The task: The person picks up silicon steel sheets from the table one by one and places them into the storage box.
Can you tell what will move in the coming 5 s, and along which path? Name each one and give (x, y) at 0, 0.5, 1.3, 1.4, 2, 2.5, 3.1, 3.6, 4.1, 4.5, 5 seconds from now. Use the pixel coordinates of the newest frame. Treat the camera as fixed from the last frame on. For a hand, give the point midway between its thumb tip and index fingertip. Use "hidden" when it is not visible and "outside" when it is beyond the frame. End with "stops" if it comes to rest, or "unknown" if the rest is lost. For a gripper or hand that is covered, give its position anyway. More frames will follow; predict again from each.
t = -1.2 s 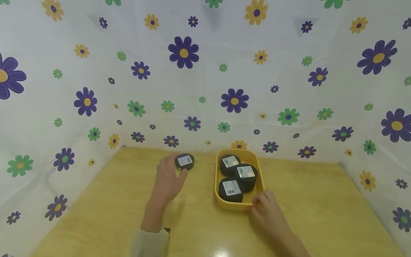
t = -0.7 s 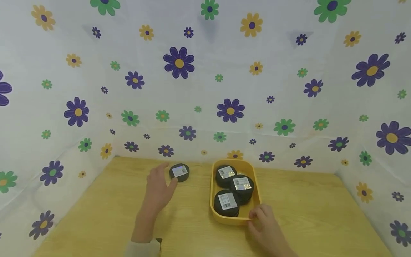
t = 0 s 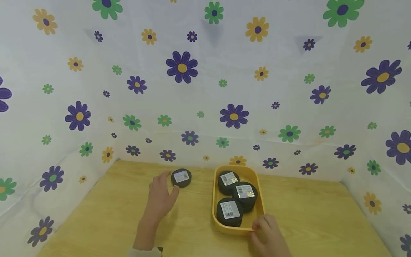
round black stack of silicon steel sheets with white label: (181, 178) (181, 178) (181, 178) (181, 178) (181, 178) (183, 177) (184, 177) (184, 180) (188, 179) (196, 172) (205, 167)
left hand: (170, 177) (173, 175) (177, 166) (179, 166) (182, 170) (181, 172) (181, 173) (179, 177) (183, 175) (191, 168) (199, 163)

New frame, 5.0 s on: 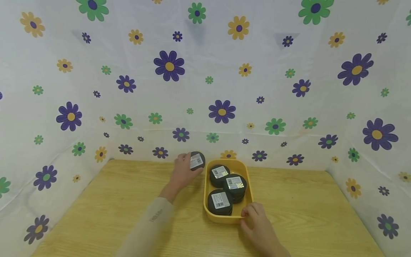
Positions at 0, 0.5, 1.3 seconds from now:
round black stack of silicon steel sheets with white label: (196, 161) (207, 162) (218, 167)
left hand: (191, 158) (202, 159) (211, 162)

